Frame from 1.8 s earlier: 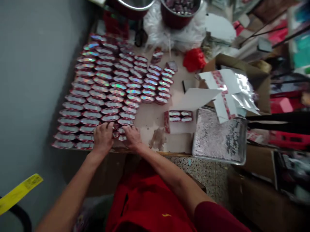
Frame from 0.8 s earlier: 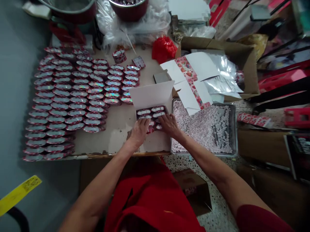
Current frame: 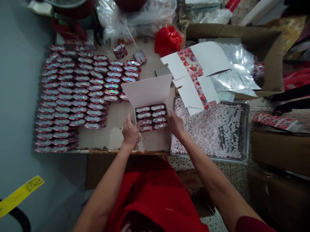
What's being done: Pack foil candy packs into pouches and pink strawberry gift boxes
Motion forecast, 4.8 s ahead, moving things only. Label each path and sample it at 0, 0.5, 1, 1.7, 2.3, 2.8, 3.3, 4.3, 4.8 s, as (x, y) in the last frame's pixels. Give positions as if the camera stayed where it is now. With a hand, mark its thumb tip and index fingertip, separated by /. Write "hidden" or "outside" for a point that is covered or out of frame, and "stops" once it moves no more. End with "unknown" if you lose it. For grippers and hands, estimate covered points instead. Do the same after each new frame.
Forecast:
pink strawberry gift box: (152, 118) (142, 129) (141, 131) (143, 129) (142, 134) (141, 130) stops
bunch of foil candy packs: (145, 125) (133, 136) (132, 137) (134, 136) hidden hidden hidden hidden hidden
bunch of foil candy packs: (160, 122) (148, 137) (147, 138) (148, 137) hidden hidden hidden hidden hidden
left hand: (141, 121)/(132, 115) (126, 129)/(125, 123) (131, 137)/(123, 124) (127, 128)/(127, 123) (127, 133)/(136, 127) (124, 136)/(124, 130) (155, 149)/(155, 143) (145, 146)/(146, 143) (135, 142)/(133, 136)
right hand: (167, 116)/(168, 109) (157, 134)/(159, 124) (154, 136)/(159, 125) (155, 131)/(156, 123) (152, 143)/(148, 131) (140, 142)/(138, 128) (139, 141)/(139, 126) (140, 142)/(140, 126) (142, 141)/(139, 127)

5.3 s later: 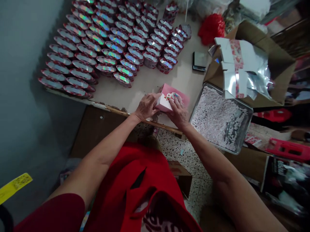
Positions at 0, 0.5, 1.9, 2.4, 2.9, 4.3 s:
left hand: (161, 109)/(162, 95) (165, 109)/(170, 104) (164, 111)/(167, 96) (164, 111)/(165, 92) (163, 110)/(165, 93) (169, 107)/(177, 101)
right hand: (167, 112)/(169, 98) (172, 111)/(171, 99) (161, 109)/(159, 106) (158, 108)/(159, 108) (158, 108)/(158, 109) (178, 113)/(177, 103)

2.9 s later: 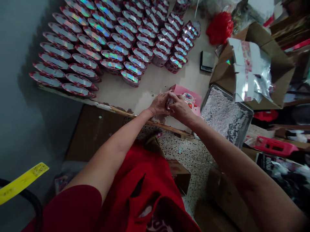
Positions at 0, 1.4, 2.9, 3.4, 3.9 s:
pink strawberry gift box: (185, 102) (186, 101) (216, 109) (236, 179) (183, 190)
left hand: (171, 112)/(174, 94) (179, 109)/(188, 103) unknown
right hand: (168, 110)/(167, 111) (188, 115)/(187, 105) (215, 126)/(212, 111) (244, 200)/(230, 185) (183, 194)/(178, 195)

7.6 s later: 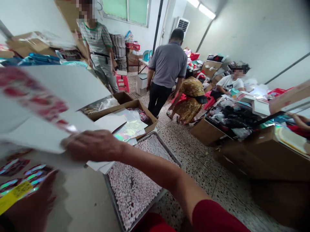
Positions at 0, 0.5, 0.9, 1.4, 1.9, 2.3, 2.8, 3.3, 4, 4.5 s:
white and pink strawberry box blank: (44, 106) outside outside outside outside outside outside outside outside outside
right hand: (72, 152)/(68, 147) outside outside outside outside outside outside outside outside/(83, 228) outside

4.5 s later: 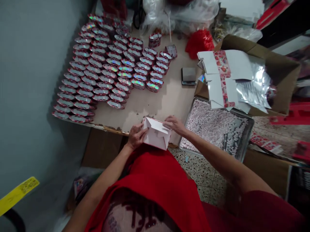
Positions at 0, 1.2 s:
white and pink strawberry box blank: (156, 133) (148, 151)
left hand: (145, 133)/(148, 129) (141, 139)/(141, 134)
right hand: (163, 125)/(161, 124) (150, 148)/(152, 137)

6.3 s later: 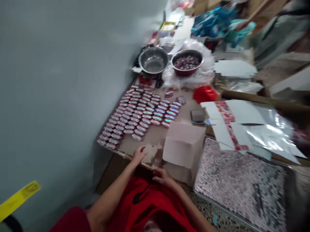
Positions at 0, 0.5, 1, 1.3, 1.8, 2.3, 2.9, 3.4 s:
bunch of foil candy packs: (129, 130) (125, 130) (128, 129) (131, 132) (177, 142) (180, 144) (178, 142) (180, 138)
bunch of foil candy packs: (138, 135) (136, 135) (136, 137) (164, 154) (187, 146) (187, 147) (189, 144) (188, 140)
left hand: (147, 152)/(146, 147) (125, 135)/(130, 128) (132, 135)/(135, 129) (134, 136)/(136, 131) (177, 149)/(182, 141) (181, 150)/(184, 140) (175, 143)/(181, 139) (177, 144)/(183, 138)
right hand: (153, 180)/(150, 172) (139, 141)/(140, 131) (135, 143)/(138, 134) (162, 157)/(166, 146) (185, 148)/(186, 142) (187, 149)/(187, 144) (189, 146)/(188, 139) (188, 145)/(189, 137)

